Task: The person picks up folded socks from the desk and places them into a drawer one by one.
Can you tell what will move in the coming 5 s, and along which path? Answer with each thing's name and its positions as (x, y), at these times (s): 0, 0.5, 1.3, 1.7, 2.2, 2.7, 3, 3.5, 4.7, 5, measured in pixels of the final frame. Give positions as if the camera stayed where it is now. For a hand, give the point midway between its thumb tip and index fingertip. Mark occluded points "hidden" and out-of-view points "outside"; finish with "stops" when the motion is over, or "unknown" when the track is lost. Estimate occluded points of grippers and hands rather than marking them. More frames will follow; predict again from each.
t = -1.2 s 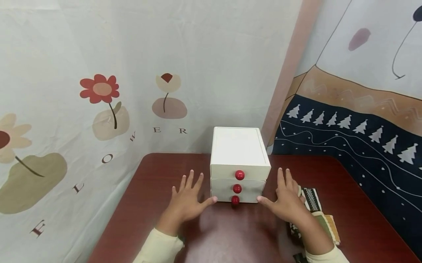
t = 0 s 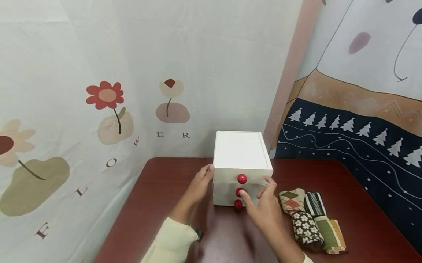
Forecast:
white drawer with red knob: (243, 176) (243, 176) (242, 176) (243, 178) (243, 182) (244, 186) stops
right hand: (249, 185) (238, 181) (236, 180) (236, 183) (237, 191) (239, 198) (239, 203) (239, 204) (256, 227) (277, 225)

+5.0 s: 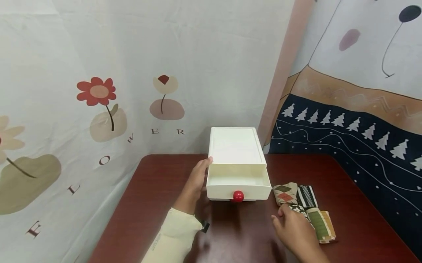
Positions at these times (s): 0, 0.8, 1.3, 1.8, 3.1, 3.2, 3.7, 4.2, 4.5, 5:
dark floral folded socks: (299, 211) (299, 211) (291, 219) (289, 223) (287, 223) (287, 223) (284, 228) (282, 227) (279, 216) (261, 192)
right hand: (270, 219) (290, 213) (287, 215) (284, 219) (279, 215) (279, 214) (277, 216) (276, 213) (272, 203) (255, 180)

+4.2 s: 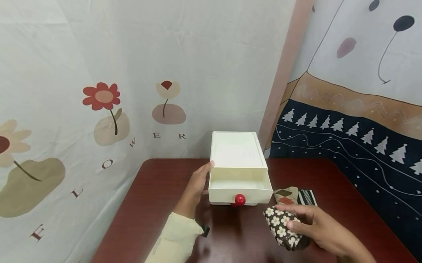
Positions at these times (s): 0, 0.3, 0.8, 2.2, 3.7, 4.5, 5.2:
dark floral folded socks: (284, 227) (280, 216) (262, 192) (232, 182) (221, 180) stops
right hand: (277, 216) (274, 205) (256, 183) (222, 174) (221, 184) (241, 178) (271, 178)

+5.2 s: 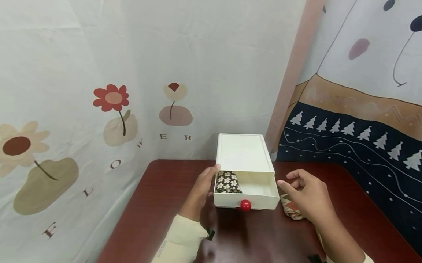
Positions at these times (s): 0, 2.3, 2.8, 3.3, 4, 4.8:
green and orange striped folded socks: hidden (329, 238) (329, 238) (329, 238) (329, 237) (319, 223)
right hand: (278, 182) (319, 231) unknown

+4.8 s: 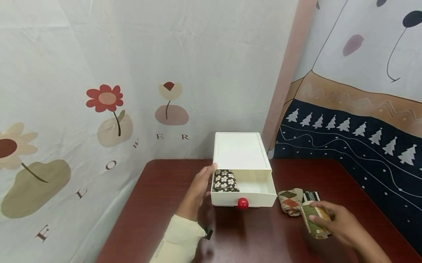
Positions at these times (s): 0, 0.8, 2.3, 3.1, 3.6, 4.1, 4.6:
green and orange striped folded socks: (316, 220) (305, 200) (269, 177) (259, 184) (258, 183) (257, 182) (251, 181)
right hand: (306, 210) (296, 190) (261, 168) (249, 176) (251, 174) (252, 172) (249, 175)

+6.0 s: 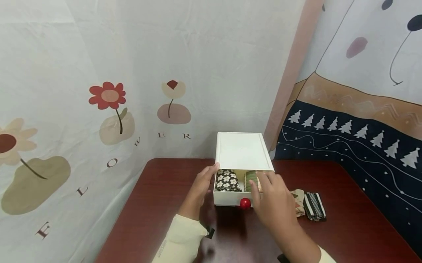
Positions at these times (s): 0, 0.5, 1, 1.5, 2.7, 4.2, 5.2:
white drawer with red knob: (245, 192) (245, 192) (245, 191) (246, 185) (244, 176) stops
white drawer with red knob: hidden hidden hidden (233, 194) (233, 194) (243, 193) (244, 199)
right hand: (249, 180) (241, 202) (240, 205) (239, 195) (237, 182) (235, 199) (237, 215)

